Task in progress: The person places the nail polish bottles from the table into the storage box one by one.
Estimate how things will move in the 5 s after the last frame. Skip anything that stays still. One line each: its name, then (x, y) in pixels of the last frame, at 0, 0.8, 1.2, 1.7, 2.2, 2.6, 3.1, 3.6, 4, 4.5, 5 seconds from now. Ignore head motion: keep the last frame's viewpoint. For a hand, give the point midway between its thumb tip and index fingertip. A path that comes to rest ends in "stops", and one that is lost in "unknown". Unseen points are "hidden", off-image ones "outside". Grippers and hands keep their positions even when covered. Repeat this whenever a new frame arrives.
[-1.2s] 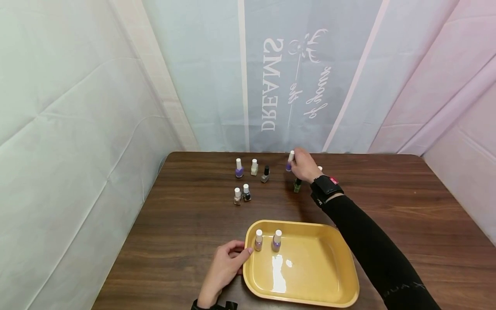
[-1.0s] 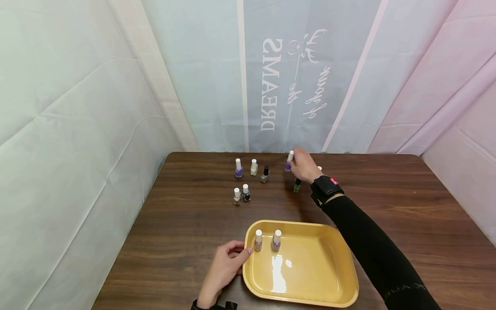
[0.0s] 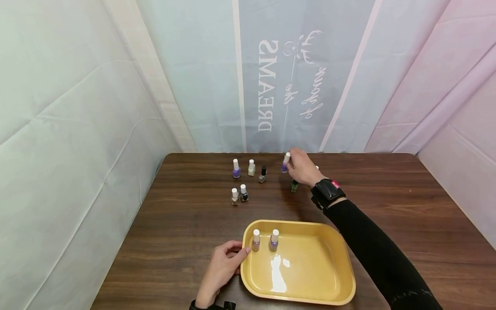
purple nail polish bottle with white cap: (285, 163) (286, 165) (287, 169) (287, 175) (289, 181) (290, 184) (291, 188) (293, 193) (293, 199) (294, 207) (295, 213)
right hand: (290, 163) (291, 166) (291, 170) (291, 174) (293, 183) (294, 186) (296, 190) (297, 196) (298, 202) (298, 209) (298, 216)

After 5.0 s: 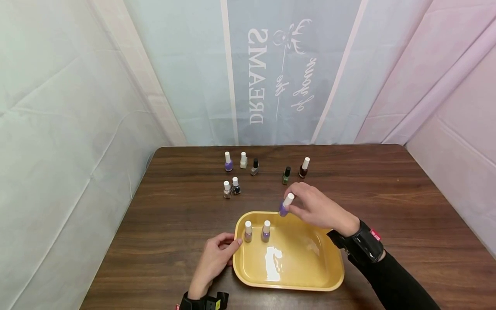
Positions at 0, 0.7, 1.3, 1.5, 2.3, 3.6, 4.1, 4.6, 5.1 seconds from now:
purple nail polish bottle with white cap: (286, 205) (285, 214) (285, 220) (285, 222) (285, 229) stops
right hand: (289, 209) (288, 219) (288, 224) (288, 226) (288, 232) stops

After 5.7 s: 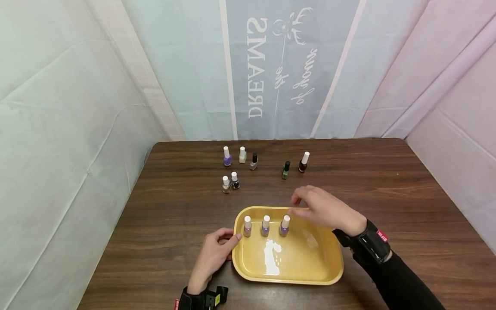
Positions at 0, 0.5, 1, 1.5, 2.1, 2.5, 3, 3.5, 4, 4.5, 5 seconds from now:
right hand: (295, 211) (306, 193) (317, 173) (315, 163) (312, 162) stops

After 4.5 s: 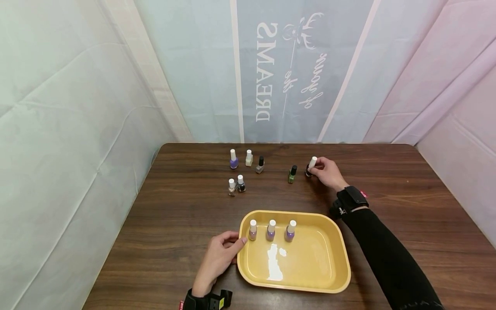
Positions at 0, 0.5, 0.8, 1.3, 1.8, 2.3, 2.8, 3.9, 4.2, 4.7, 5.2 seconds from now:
dark red nail polish bottle with white cap: (311, 167) (312, 167) (312, 167) (312, 167) (313, 166) (311, 169) (309, 173) (310, 184) (312, 187) (314, 196) (314, 205)
right hand: (316, 167) (316, 167) (317, 167) (317, 167) (317, 167) (314, 171) (312, 176) (313, 187) (314, 191) (315, 199) (315, 209)

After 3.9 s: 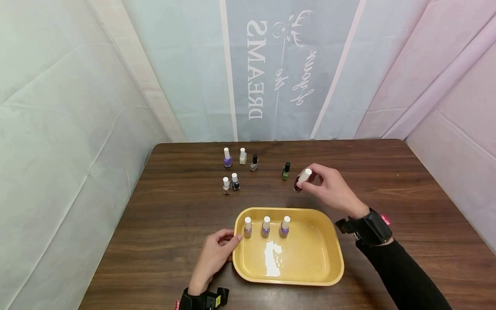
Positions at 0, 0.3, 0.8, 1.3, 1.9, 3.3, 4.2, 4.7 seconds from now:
dark red nail polish bottle with white cap: (302, 180) (304, 183) (306, 191) (307, 200) (307, 209) (305, 224) stops
right hand: (305, 183) (306, 187) (308, 195) (308, 204) (309, 213) (308, 230) stops

